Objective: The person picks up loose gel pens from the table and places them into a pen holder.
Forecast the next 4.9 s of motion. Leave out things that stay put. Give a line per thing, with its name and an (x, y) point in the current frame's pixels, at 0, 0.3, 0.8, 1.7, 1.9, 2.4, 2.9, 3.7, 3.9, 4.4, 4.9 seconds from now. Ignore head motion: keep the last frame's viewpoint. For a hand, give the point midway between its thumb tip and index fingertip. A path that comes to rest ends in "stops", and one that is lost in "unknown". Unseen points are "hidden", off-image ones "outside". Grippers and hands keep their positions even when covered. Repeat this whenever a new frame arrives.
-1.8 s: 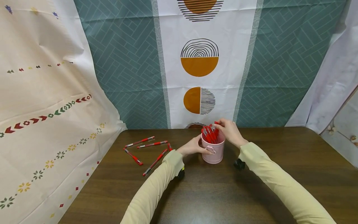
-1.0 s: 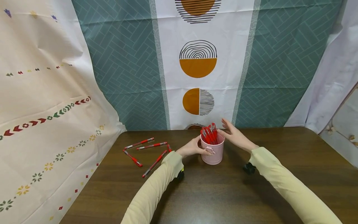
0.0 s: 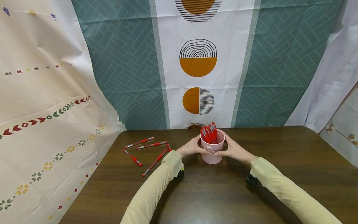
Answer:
left hand: (209, 144) (209, 143) (207, 143) (207, 143) (208, 143) (207, 143) (207, 144) (186, 137) (178, 134) (164, 136) (162, 140)

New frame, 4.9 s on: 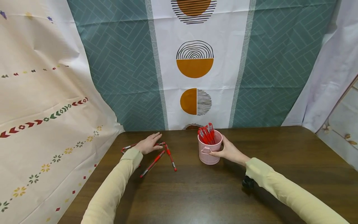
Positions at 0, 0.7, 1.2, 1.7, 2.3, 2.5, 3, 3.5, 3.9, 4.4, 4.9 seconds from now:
red gel pen: (160, 144) (160, 144) (160, 144) (155, 145) (152, 139) (152, 136) (154, 133) (156, 130) (157, 127) (160, 126) (164, 127)
left hand: (160, 141) (160, 143) (160, 144) (158, 144) (153, 138) (153, 137) (155, 132) (158, 127) (160, 123) (162, 118) (165, 116)

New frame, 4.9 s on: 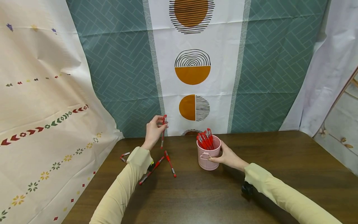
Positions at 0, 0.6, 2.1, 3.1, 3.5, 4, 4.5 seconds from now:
red gel pen: (163, 132) (171, 130) (193, 127) (199, 130) (202, 134) (202, 137) (203, 139)
left hand: (164, 121) (171, 118) (192, 116) (198, 121) (199, 124) (201, 127) (200, 130)

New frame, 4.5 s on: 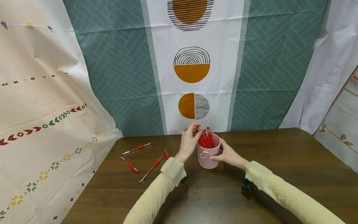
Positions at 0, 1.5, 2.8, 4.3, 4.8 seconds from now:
left hand: (200, 129) (198, 134) (190, 129) (151, 137) (148, 141)

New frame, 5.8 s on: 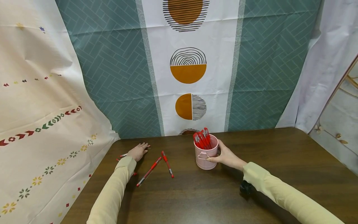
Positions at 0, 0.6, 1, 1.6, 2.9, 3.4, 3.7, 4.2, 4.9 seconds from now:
red gel pen: (132, 152) (138, 151) (140, 152) (141, 153) (145, 143) (150, 139) (151, 138) (155, 135) (161, 134)
left hand: (146, 148) (148, 148) (148, 149) (149, 150) (147, 139) (151, 134) (153, 133) (159, 128) (165, 124)

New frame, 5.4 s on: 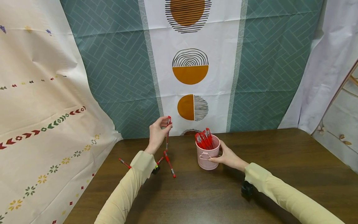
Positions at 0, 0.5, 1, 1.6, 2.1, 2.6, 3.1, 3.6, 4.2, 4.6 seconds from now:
red gel pen: (168, 133) (175, 128) (182, 126) (193, 127) (199, 129) (203, 133) (207, 136) (208, 138) (208, 139) hidden
left hand: (169, 121) (175, 115) (181, 113) (190, 114) (196, 118) (201, 122) (206, 128) (206, 132) (206, 131) (203, 130)

